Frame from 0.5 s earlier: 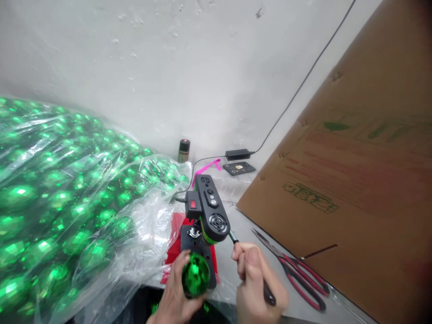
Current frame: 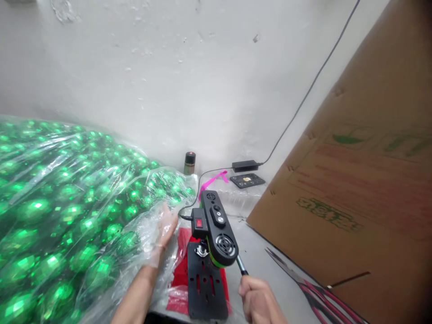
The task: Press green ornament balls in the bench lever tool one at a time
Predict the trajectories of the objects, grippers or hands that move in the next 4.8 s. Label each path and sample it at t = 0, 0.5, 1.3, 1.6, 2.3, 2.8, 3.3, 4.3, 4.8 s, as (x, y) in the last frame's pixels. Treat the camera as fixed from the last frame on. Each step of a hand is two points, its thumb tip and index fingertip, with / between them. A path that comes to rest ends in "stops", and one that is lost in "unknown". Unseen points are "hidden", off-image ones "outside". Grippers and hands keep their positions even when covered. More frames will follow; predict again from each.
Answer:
green faceted ornament ball: hidden (176, 230) (205, 280) (204, 280) (208, 280) (209, 280) (209, 278) (202, 301) hidden
black lever handle of the bench press tool: (267, 301) (268, 301) (267, 305) (266, 307) (261, 314) (259, 316) (258, 314) (267, 299) (259, 308)

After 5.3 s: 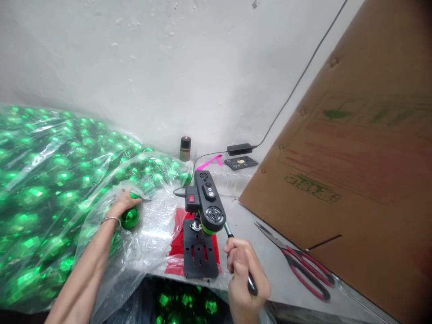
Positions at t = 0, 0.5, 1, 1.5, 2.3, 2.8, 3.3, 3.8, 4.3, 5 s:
green faceted ornament ball: (130, 217) (170, 231) (194, 244) (199, 245) stops
black lever handle of the bench press tool: (240, 261) (245, 259) (245, 257) (245, 257) (246, 255) (247, 252) (247, 254) (245, 265) (245, 269) (243, 269)
left hand: (146, 194)/(139, 193) (165, 221)/(164, 220) (197, 252)/(185, 230) (202, 258)/(192, 232) (199, 251)/(189, 230) (198, 250)/(191, 228) (205, 257)/(194, 231) stops
right hand: (238, 248)/(227, 265) (239, 242)/(229, 261) (240, 242)/(229, 260) (239, 242)/(229, 258) (240, 239)/(230, 258) (240, 234)/(231, 257) (240, 237)/(231, 259) (240, 250)/(228, 271) (240, 255)/(227, 274) (240, 256)/(227, 275)

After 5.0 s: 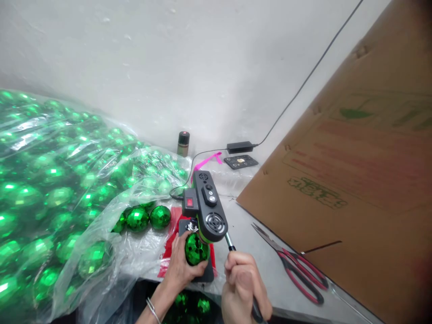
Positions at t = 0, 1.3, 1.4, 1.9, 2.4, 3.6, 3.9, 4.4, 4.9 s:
green faceted ornament ball: (196, 249) (186, 297) (181, 312) hidden hidden hidden hidden hidden hidden
green faceted ornament ball: (160, 217) (160, 217) (160, 217) (164, 218) (187, 251) (201, 249) (200, 249) (200, 252) (195, 253)
black lever handle of the bench press tool: (244, 282) (247, 275) (245, 276) (248, 276) (253, 271) (245, 278) stops
left hand: (200, 260)/(191, 233) (186, 301)/(178, 265) (170, 268)/(165, 243) (168, 221)/(164, 203) (184, 249)/(172, 230) (201, 263)/(193, 234) stops
right hand: (241, 267)/(226, 287) (242, 257)/(230, 283) (240, 259)/(229, 285) (242, 253)/(232, 278) (242, 248)/(232, 274) (244, 265)/(227, 286) (243, 266)/(226, 288) (239, 266)/(225, 287) (243, 263)/(225, 284)

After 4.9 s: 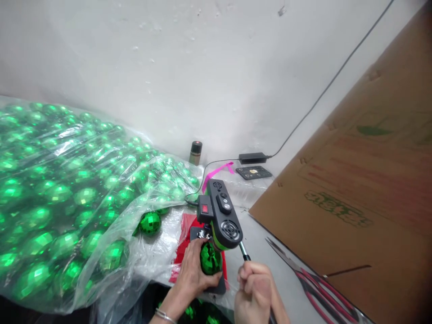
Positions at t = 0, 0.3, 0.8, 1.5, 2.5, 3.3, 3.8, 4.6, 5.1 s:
green faceted ornament ball: (151, 223) (151, 223) (151, 223) (160, 222) (191, 253) (204, 255) (205, 258) (205, 255) (208, 257)
black lever handle of the bench press tool: (258, 288) (253, 286) (256, 284) (262, 281) (266, 276) (266, 279) stops
left hand: (214, 273)/(207, 241) (216, 275)/(208, 241) (217, 282)/(206, 242) (161, 228)/(161, 211) (188, 249)/(182, 238) (205, 259)/(192, 235) (206, 265)/(194, 237) (205, 261)/(194, 235) (212, 268)/(200, 239)

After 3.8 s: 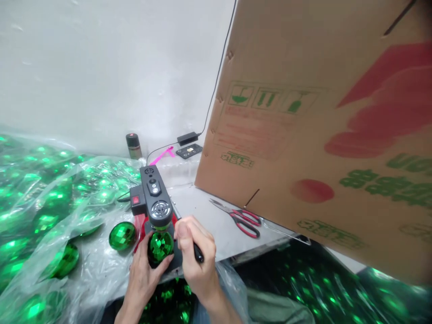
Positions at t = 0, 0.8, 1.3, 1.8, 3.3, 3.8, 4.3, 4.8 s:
green faceted ornament ball: (161, 247) (160, 243) (164, 243) (165, 243) (165, 243) (165, 244) (163, 286) hidden
green faceted ornament ball: (123, 236) (123, 236) (123, 236) (123, 236) (123, 236) (123, 236) (123, 236) (130, 225)
black lever handle of the bench press tool: (190, 238) (191, 237) (192, 239) (196, 248) (195, 250) (189, 256) (192, 242) (194, 242)
left hand: (166, 251)/(152, 232) (165, 247)/(152, 230) (174, 250)/(159, 230) (174, 251)/(161, 231) (175, 252)/(161, 231) (175, 252)/(161, 231) (167, 292)/(154, 278) (137, 225)/(126, 221)
right hand: (182, 225)/(181, 249) (183, 223)/(180, 250) (185, 228)/(179, 248) (189, 240)/(181, 258) (190, 241)/(184, 260) (189, 248)/(181, 265) (185, 228)/(182, 255) (188, 229)/(184, 254)

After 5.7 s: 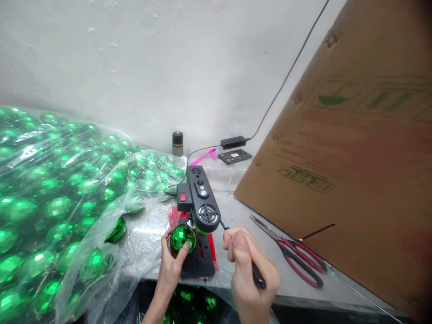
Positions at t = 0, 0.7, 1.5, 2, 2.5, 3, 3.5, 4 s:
green faceted ornament ball: (183, 240) (199, 246) stops
black lever handle of the bench press tool: (244, 257) (246, 261) (242, 273) (242, 274) (241, 273) (241, 271) (240, 270) (240, 263)
left hand: (184, 240)/(174, 229) (203, 256)/(190, 232) (204, 259)/(191, 232) (204, 259)/(192, 233) (204, 258)/(191, 232) stops
right hand: (235, 235)/(227, 261) (234, 238)/(227, 262) (237, 255)/(223, 274) (236, 255)/(223, 276) (235, 257)/(222, 274) (232, 256)/(223, 273) (232, 259)/(223, 277) (233, 252)/(224, 272)

